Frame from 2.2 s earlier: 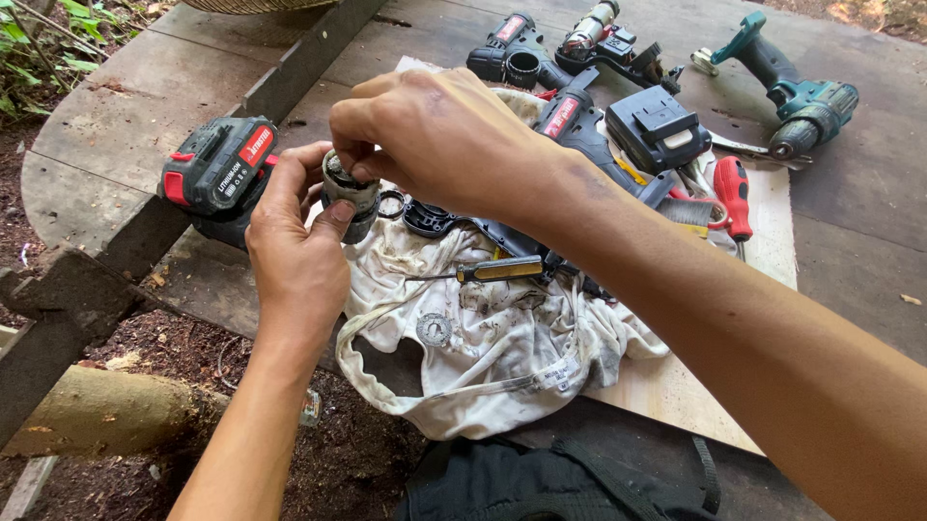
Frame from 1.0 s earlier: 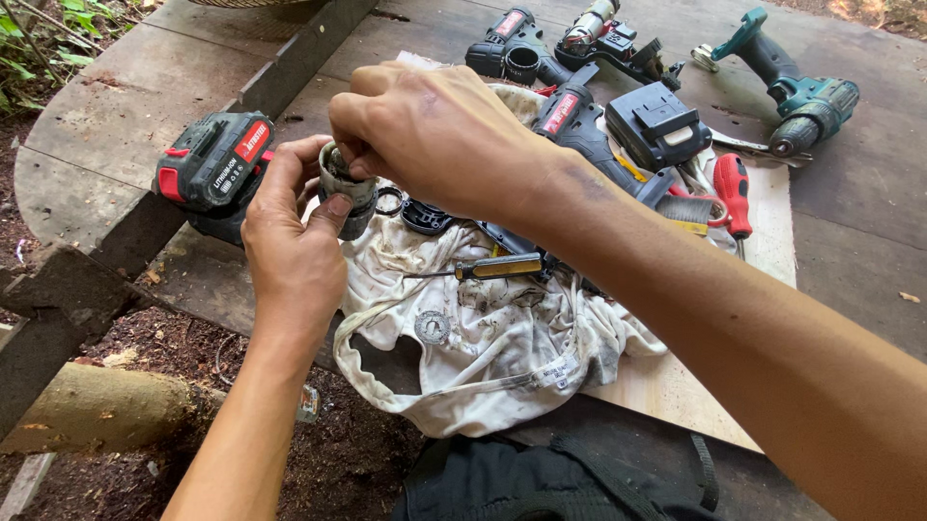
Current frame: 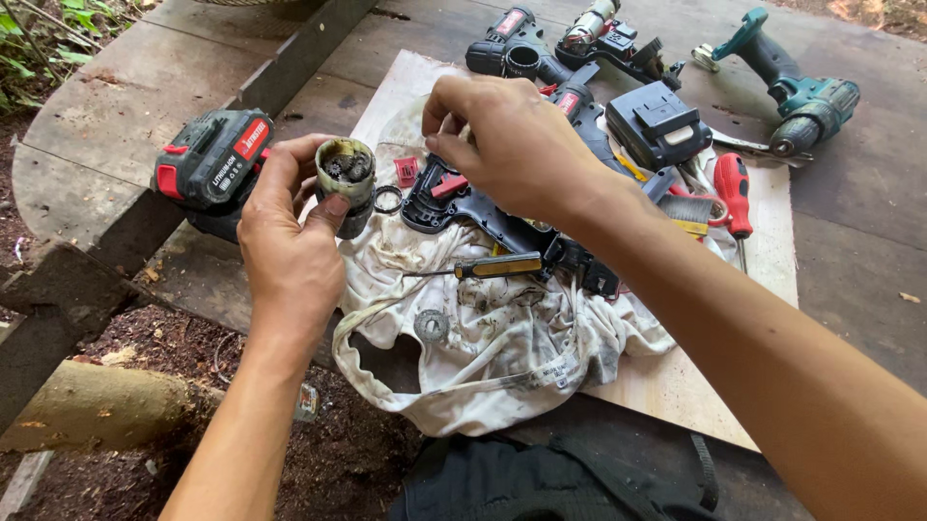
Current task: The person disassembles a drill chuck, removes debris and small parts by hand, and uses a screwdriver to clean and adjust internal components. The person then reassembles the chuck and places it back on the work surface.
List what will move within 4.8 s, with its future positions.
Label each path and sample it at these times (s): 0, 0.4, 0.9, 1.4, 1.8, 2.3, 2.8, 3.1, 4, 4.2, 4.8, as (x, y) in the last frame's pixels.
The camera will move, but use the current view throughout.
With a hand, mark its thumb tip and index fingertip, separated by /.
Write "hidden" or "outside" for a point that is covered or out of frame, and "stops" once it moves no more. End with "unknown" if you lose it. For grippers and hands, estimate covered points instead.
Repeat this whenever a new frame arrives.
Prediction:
greasy cylindrical drill gearbox and chuck: (346, 182) (350, 188) (357, 189) (328, 177) (332, 179) (329, 177) (344, 181) stops
thin metal ring: (387, 200) (387, 200) (387, 200) (387, 200) (382, 200) (391, 174) (402, 143) (388, 130) (352, 152) (349, 156) (343, 155)
small dark gear carrier: (346, 166) (350, 167) (360, 173) (399, 246) (424, 294) stops
left hand: (343, 197)/(336, 147) (348, 198)/(340, 146) (358, 200)/(349, 150) (332, 184)/(314, 140) (337, 192)/(322, 145) (334, 186)/(317, 140) (345, 194)/(332, 144) stops
right hand: (433, 139)/(440, 130) (366, 176)/(361, 140) (378, 191)/(383, 144) (401, 301)/(413, 276) (399, 204)/(404, 194) (384, 212)/(411, 193) (413, 128)/(405, 147) (411, 115)/(397, 131) (359, 129)/(353, 112) (352, 136)/(350, 112) (354, 128)/(353, 118)

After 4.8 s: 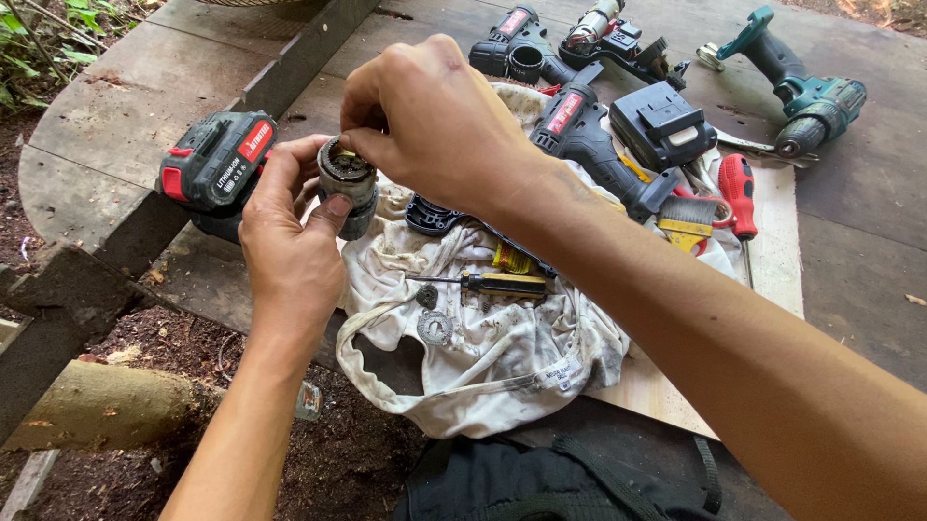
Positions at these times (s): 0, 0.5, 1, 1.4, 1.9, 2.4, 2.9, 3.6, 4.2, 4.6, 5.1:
greasy cylindrical drill gearbox and chuck: (348, 185) (345, 185) (348, 186) (346, 184) (347, 192) (345, 200) (355, 205) (357, 201) stops
thin metal ring: (346, 159) (340, 158) (344, 160) (383, 126) (394, 142) (412, 201) (426, 246) stops
left hand: (346, 200)/(336, 147) (341, 197)/(333, 144) (345, 201)/(336, 146) (346, 195)/(333, 145) (344, 206)/(336, 155) (346, 219)/(345, 161) (356, 227)/(351, 175) (356, 223)/(354, 171) stops
right hand: (357, 132)/(356, 122) (351, 135)/(361, 126) (358, 138)/(371, 129) (381, 101)/(388, 89) (404, 123)/(400, 118) (455, 164)/(457, 157) (430, 239)/(426, 228) (433, 316)/(443, 282) (437, 305)/(448, 280) (442, 304)/(442, 282) (451, 309)/(433, 282)

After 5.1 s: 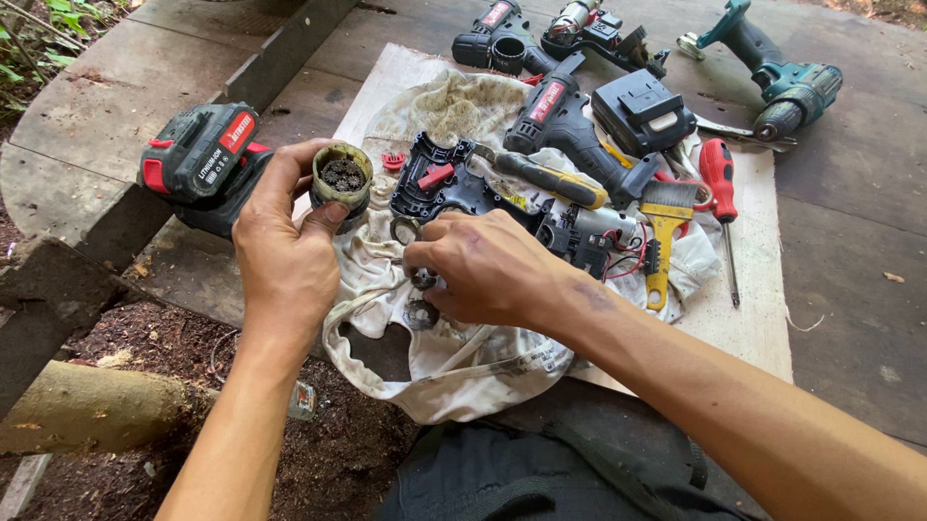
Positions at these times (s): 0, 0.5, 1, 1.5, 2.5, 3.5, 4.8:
small dark gear carrier: (422, 276) (389, 233) (345, 173) (342, 170) (340, 169) (321, 159) (327, 167)
left hand: (341, 206)/(334, 152) (344, 206)/(335, 152) (345, 204)/(339, 147) (341, 206)/(335, 146) (344, 200)/(335, 144) (331, 191)/(319, 136) (339, 198)/(322, 142)
right hand: (436, 294)/(417, 268) (450, 293)/(442, 277) (367, 171)/(362, 141) (352, 179)/(346, 148) (347, 168)/(340, 146) (341, 170)/(329, 140) (335, 167)/(329, 144)

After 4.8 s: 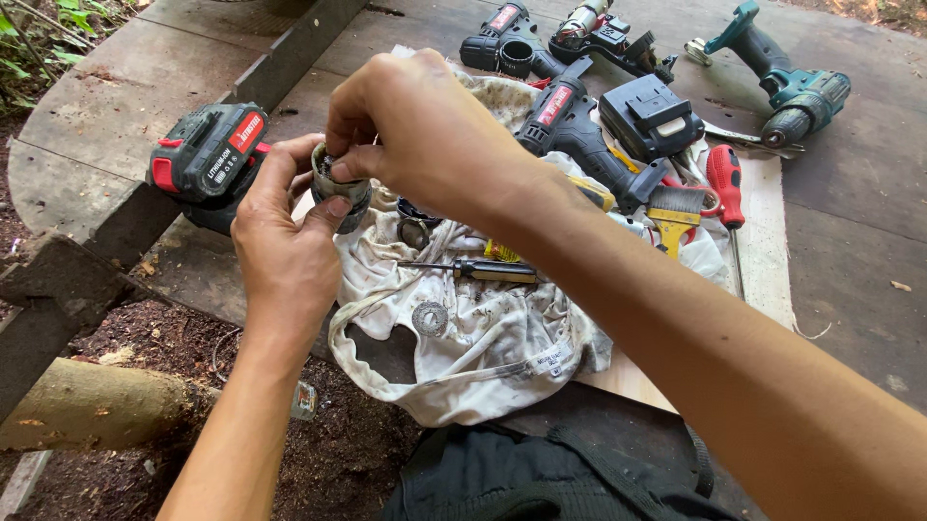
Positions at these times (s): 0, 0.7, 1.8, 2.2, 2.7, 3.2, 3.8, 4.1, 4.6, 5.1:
greasy cylindrical drill gearbox and chuck: (340, 187) (344, 186) (354, 177) (353, 179) (348, 181) (326, 161) (329, 162) (332, 158) (338, 159) (343, 162)
small dark gear carrier: (338, 168) hidden (356, 158) (355, 158) (339, 148) (323, 138) (326, 135) (332, 136) (341, 137) (345, 140)
left hand: (348, 199)/(332, 143) (347, 198)/(335, 141) (354, 193)/(349, 139) (355, 192)/(346, 138) (347, 193)/(338, 136) (314, 171)/(323, 110) (320, 169)/(328, 109) (311, 173)/(332, 107) (332, 170)/(335, 108) (329, 179)/(335, 112)
right hand: (345, 168)/(340, 144) (352, 157)/(349, 137) (373, 149)/(370, 129) (373, 160)/(362, 139) (360, 155)/(352, 139) (337, 138)/(310, 111) (349, 138)/(322, 113) (349, 134)/(339, 117) (363, 144)/(337, 120) (365, 141)/(349, 121)

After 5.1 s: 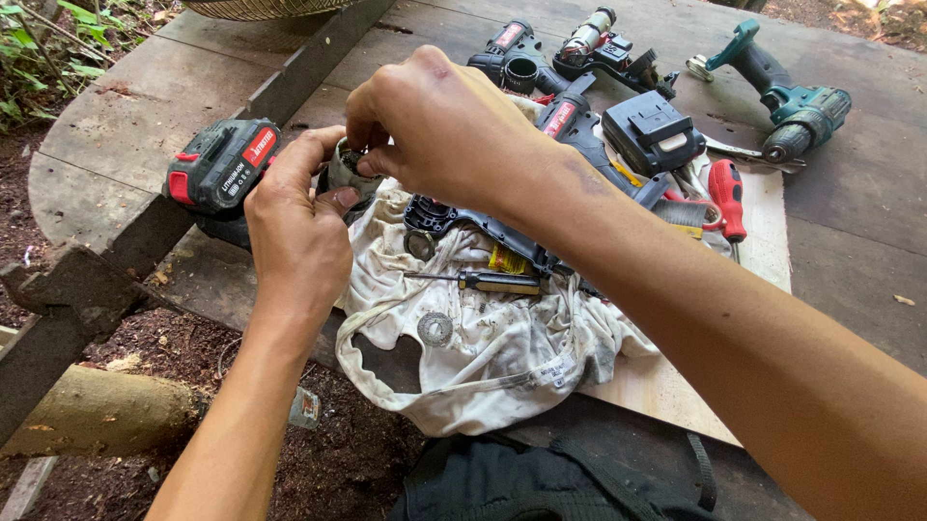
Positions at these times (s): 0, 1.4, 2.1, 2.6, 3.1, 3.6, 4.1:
greasy cylindrical drill gearbox and chuck: (352, 178) (349, 189) (351, 192) (353, 191) (353, 193) (354, 198) (356, 201)
small dark gear carrier: (355, 158) (351, 179) (351, 182) (354, 181) (354, 184) (356, 189) (358, 192)
open black drill housing half with red switch: (500, 232) (496, 226) (497, 188) (498, 153) (496, 199) (532, 213) (532, 213)
left hand: (338, 194)/(345, 130) (327, 215)/(349, 154) (344, 208)/(348, 156) (343, 210)/(351, 154) (336, 217)/(352, 158) stops
right hand: (374, 159)/(359, 139) (478, 186)/(480, 174) (472, 217)/(503, 131) (479, 185)/(509, 95) (464, 231)/(466, 190) (495, 304)/(499, 305) (445, 221)/(444, 210)

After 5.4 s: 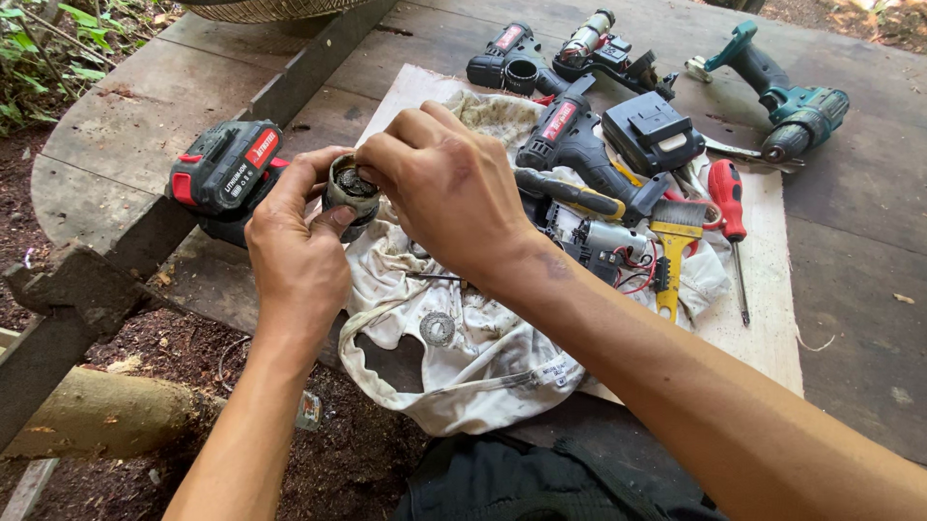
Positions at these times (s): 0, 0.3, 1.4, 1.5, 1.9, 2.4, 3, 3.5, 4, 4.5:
thin metal ring: (419, 247) (419, 247) (419, 247) (419, 247) (419, 247) (423, 245) (425, 258) (427, 226) (345, 167) (350, 171)
right hand: (373, 176)/(367, 161) (373, 175)/(353, 158) (379, 162)/(366, 151) (393, 154)/(384, 137) (448, 238)/(449, 223) (439, 257)/(451, 233) (422, 273)/(454, 246) (429, 230)/(440, 226) (346, 194)/(351, 144) (356, 201)/(349, 140)

